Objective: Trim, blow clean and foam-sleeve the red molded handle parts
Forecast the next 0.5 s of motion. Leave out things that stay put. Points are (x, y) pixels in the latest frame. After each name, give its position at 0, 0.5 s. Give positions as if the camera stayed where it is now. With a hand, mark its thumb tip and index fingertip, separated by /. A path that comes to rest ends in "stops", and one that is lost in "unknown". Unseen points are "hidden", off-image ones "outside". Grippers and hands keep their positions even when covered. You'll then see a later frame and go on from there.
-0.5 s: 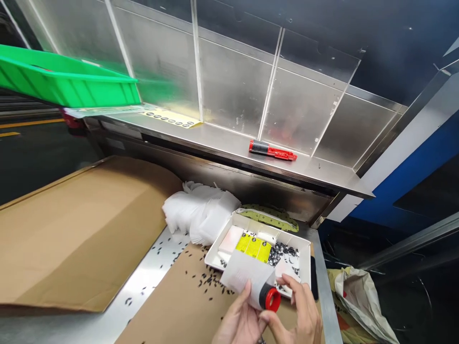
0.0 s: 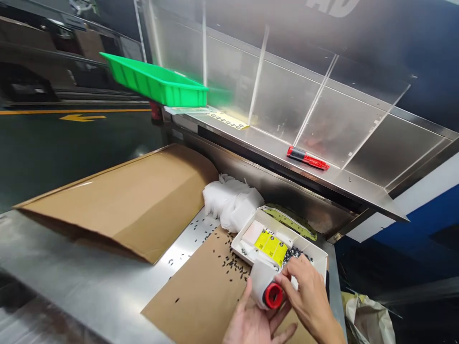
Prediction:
red and black molded handle: (269, 290) outside
white foam sleeve: (263, 281) outside
left hand: (255, 278)/(278, 284) (216, 315)/(241, 320)
right hand: (279, 273)/(284, 286) (240, 317)/(253, 336)

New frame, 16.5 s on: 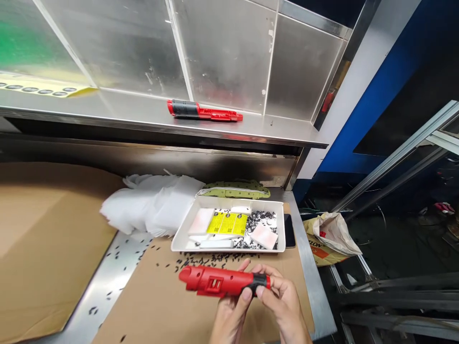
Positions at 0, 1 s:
red and black molded handle: (224, 282) (217, 263)
left hand: (248, 283)/(241, 260) (222, 260)/(226, 248)
right hand: (257, 288)/(248, 283) (258, 268)/(253, 280)

